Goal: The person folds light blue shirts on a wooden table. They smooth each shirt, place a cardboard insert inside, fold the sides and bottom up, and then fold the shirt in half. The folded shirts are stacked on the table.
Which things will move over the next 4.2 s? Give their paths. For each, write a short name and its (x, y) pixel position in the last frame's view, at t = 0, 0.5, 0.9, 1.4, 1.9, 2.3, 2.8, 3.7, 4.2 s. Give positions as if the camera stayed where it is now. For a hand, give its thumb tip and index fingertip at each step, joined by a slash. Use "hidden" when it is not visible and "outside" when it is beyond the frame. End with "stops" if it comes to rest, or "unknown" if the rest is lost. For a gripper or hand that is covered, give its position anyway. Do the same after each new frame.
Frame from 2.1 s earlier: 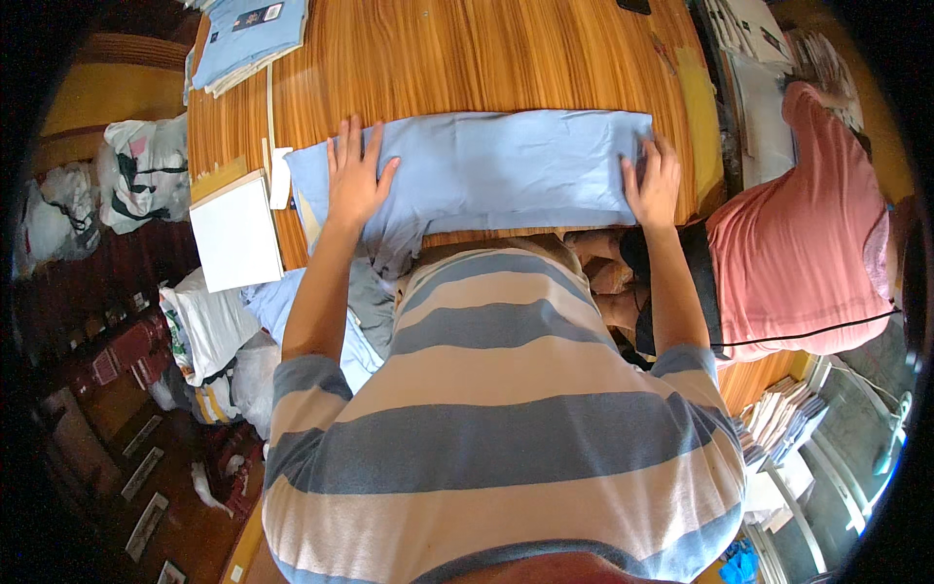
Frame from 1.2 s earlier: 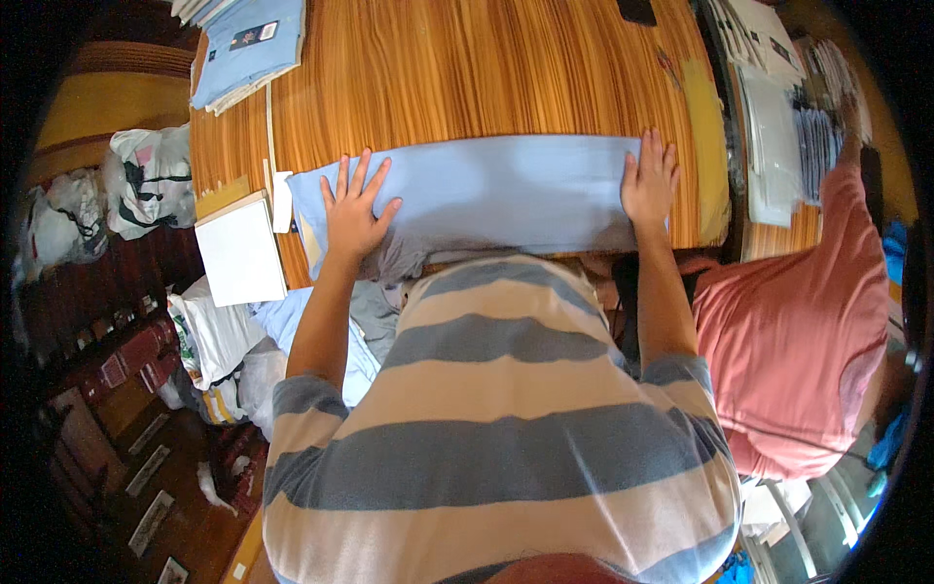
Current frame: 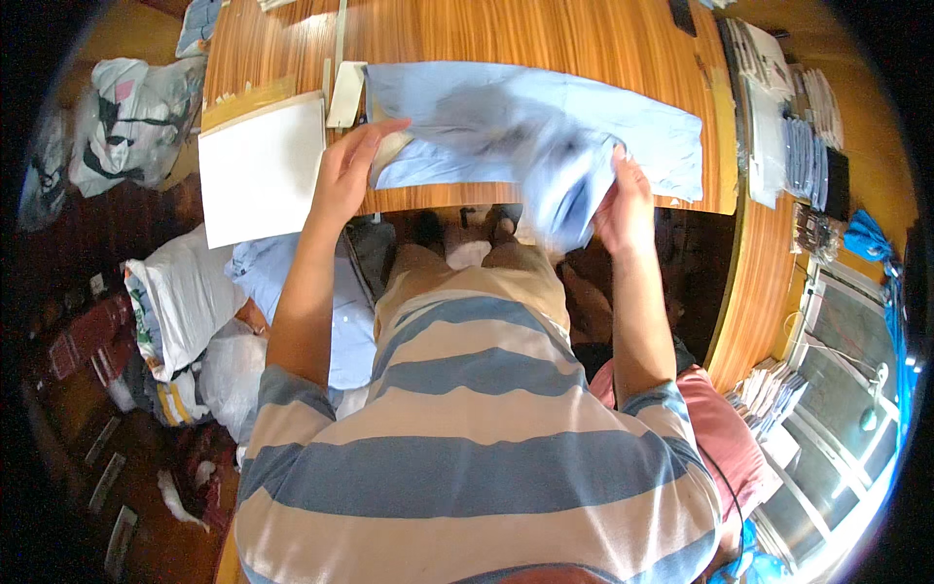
light blue shirt: (533, 124) (549, 129) (575, 126) (564, 131) (554, 135) (561, 128) (560, 104) (562, 104) (536, 78)
left hand: (383, 138)/(402, 125) (487, 89)/(480, 68) (475, 128)/(472, 100) (437, 101)/(438, 71) (471, 127)/(474, 94) (483, 132)/(486, 94) (476, 84)/(477, 50) (649, 197)/(649, 175) (578, 144)/(567, 107)
right hand: (613, 155)/(596, 159) (637, 95)/(648, 100) (653, 107)/(654, 105) (655, 107)/(656, 112) (599, 114)/(614, 91) (624, 131)/(635, 102) (653, 174)/(655, 148) (673, 185)/(671, 157) (582, 69)/(584, 61)

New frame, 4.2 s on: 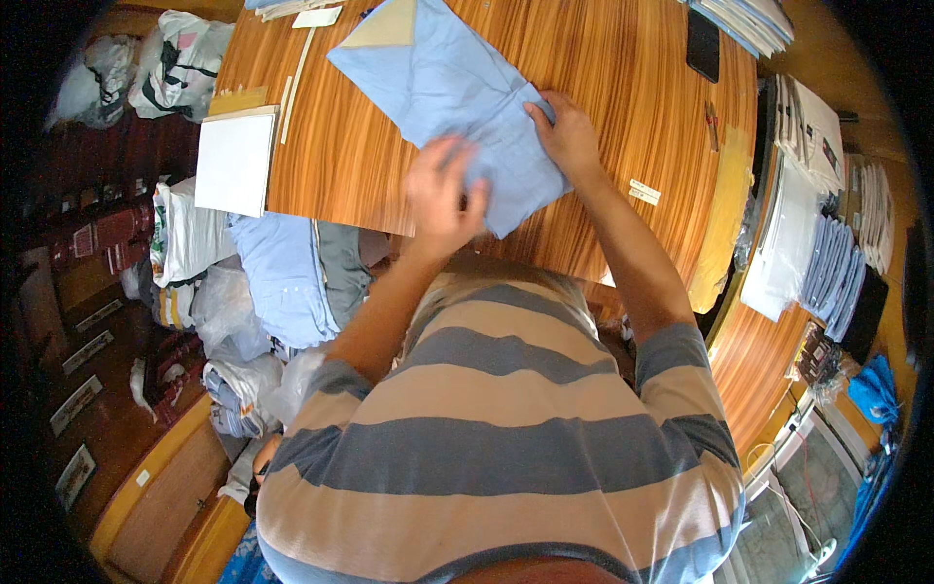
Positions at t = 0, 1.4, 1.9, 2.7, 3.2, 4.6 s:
light blue shirt: (455, 109) (450, 121) (528, 119) outside (502, 135) (495, 172)
left hand: (481, 186)/(463, 145) (464, 136)/(469, 89) (476, 89)/(450, 72) outside (440, 159)/(423, 151) (408, 230)/(407, 225)
right hand: (527, 101)/(542, 93) (498, 90)/(514, 92) (581, 178)/(568, 192) outside/(635, 9) (531, 179)/(553, 177) (528, 268)/(536, 263)

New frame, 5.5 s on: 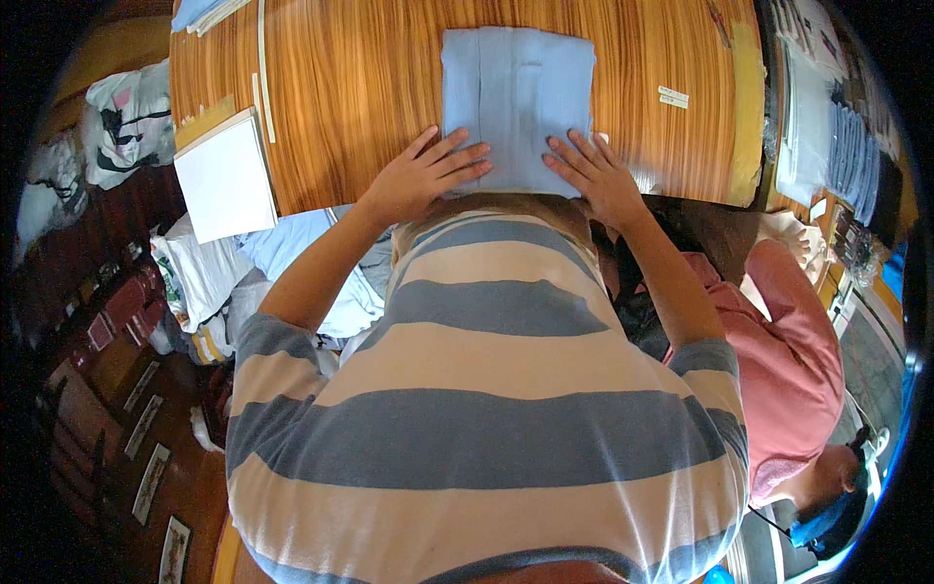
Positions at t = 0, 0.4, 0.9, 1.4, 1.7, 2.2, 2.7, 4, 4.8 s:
light blue shirt: (517, 111) (517, 118) (510, 98) (517, 92) (515, 86) (515, 85) (519, 87) (516, 107) (514, 114)
left hand: (456, 194)/(487, 162) (454, 196)/(486, 167) (450, 177)/(436, 163) (448, 151)/(440, 158) (448, 153)/(447, 157) (477, 155)/(463, 138) (469, 139)/(463, 139) (471, 185)/(448, 189) (474, 199)/(493, 166)
right hand: (568, 188)/(544, 154) (561, 198)/(544, 159) (555, 175)/(572, 158) (506, 175)/(514, 148) (485, 151)/(487, 136) (527, 117)/(532, 111) (494, 184)/(491, 163) (582, 188)/(593, 185) (577, 195)/(551, 161)

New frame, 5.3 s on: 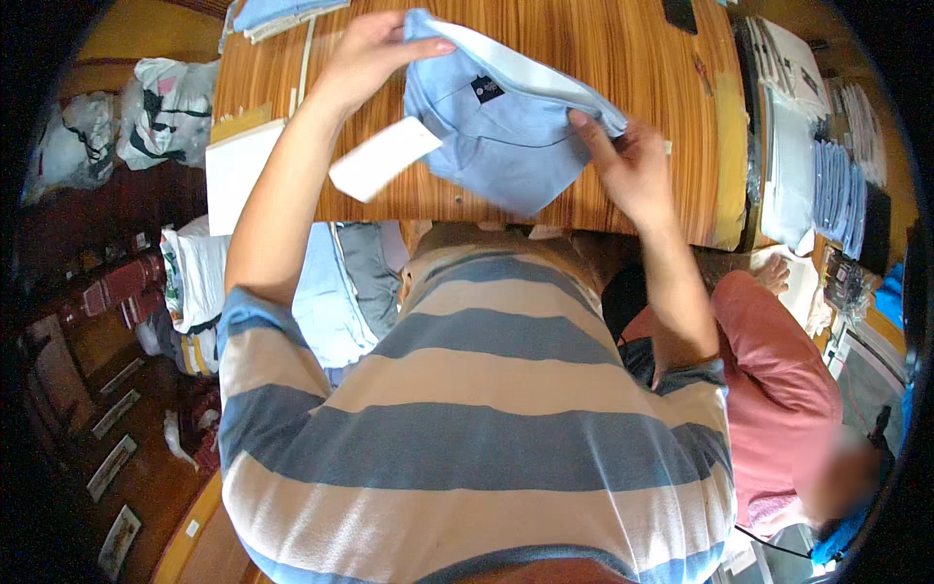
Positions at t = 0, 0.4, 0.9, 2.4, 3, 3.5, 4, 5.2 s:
light blue shirt: (504, 128) (505, 155) (513, 141) (489, 148) stops
left hand: (452, 60)/(449, 49) (563, 149)/(580, 133) (456, 81)/(445, 74) (473, 150)/(480, 135) (476, 147)/(480, 142) (482, 157)/(481, 143) (478, 156)/(482, 142) (468, 147)/(468, 137)
right hand: (571, 126)/(571, 131) (522, 208)/(515, 213) (549, 70)/(561, 60) (493, 176)/(501, 164) (493, 163)/(500, 152) (496, 160)/(503, 149) (538, 167)/(540, 151) (544, 160)/(550, 151)

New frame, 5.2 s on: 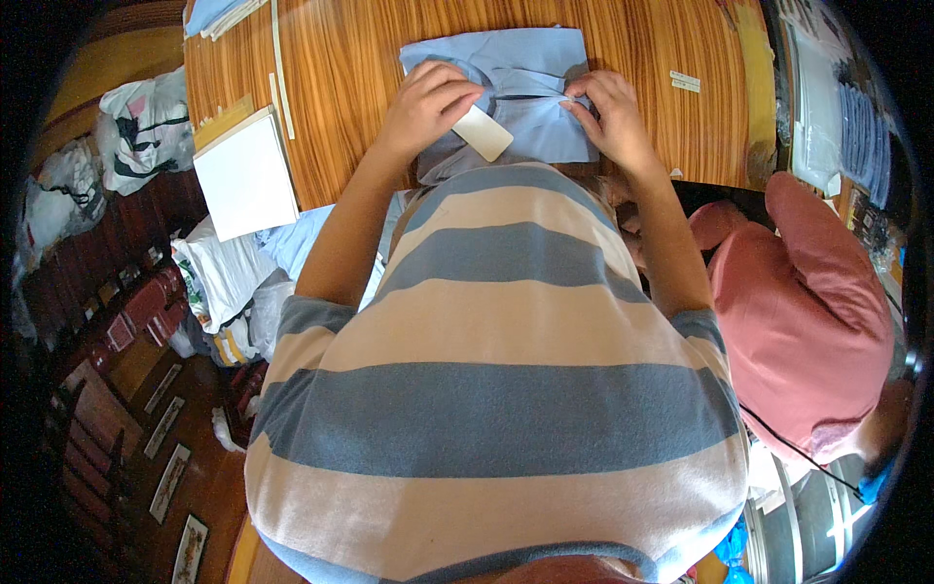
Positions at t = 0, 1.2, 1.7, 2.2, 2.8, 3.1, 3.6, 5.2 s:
light blue shirt: (504, 99) (498, 98) (491, 83) (490, 86) (501, 91) (507, 91) outside hidden
light blue shirt: (296, 248) (296, 248) (296, 248) (296, 248) (296, 248) (296, 248) (296, 248) (289, 355)
left hand: (480, 98)/(478, 86) (415, 64)/(413, 45) (414, 117)/(403, 120) (422, 119)/(407, 115) (450, 130)/(451, 142) (451, 129)/(444, 135) outside/(210, 4) (356, 423)/(319, 427)
right hand: (565, 102)/(571, 92) (586, 118)/(600, 101) (560, 85)/(574, 70) (508, 77)/(508, 59) (556, 53)/(562, 40) (567, 53)/(573, 50) outside (337, 357)/(338, 354)

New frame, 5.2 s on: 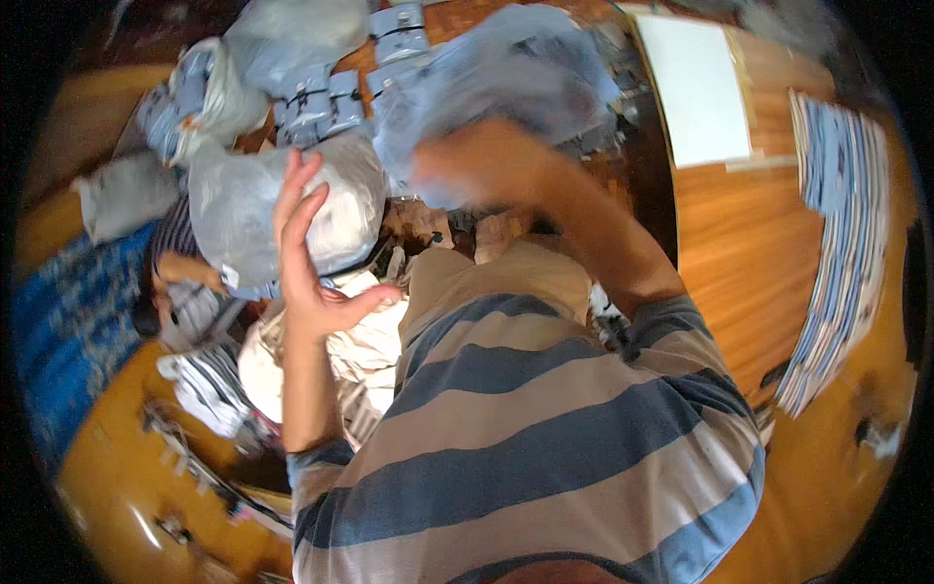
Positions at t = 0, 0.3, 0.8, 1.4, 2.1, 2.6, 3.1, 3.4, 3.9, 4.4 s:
light blue shirt: (489, 109) (357, 245) (461, 239) (439, 220) (689, 381) (717, 274) (690, 268) (697, 289) (783, 375) (855, 444)
left hand: (399, 282)/(345, 201) (315, 344)/(319, 312) (372, 359)/(365, 327) (308, 313)/(306, 300) (843, 221)/(859, 150) (747, 231)/(755, 218) (584, 240)/(584, 215) (629, 208)/(622, 201) unknown
right hand: (451, 179)/(439, 170) (456, 323)/(462, 298) (586, 191)/(564, 175) (534, 137)/(503, 127) (684, 501)/(691, 495) (709, 392)/(707, 401) (682, 392)/(680, 395) (673, 427)/(676, 419) (758, 472)/(759, 465) (795, 537)/(798, 536)

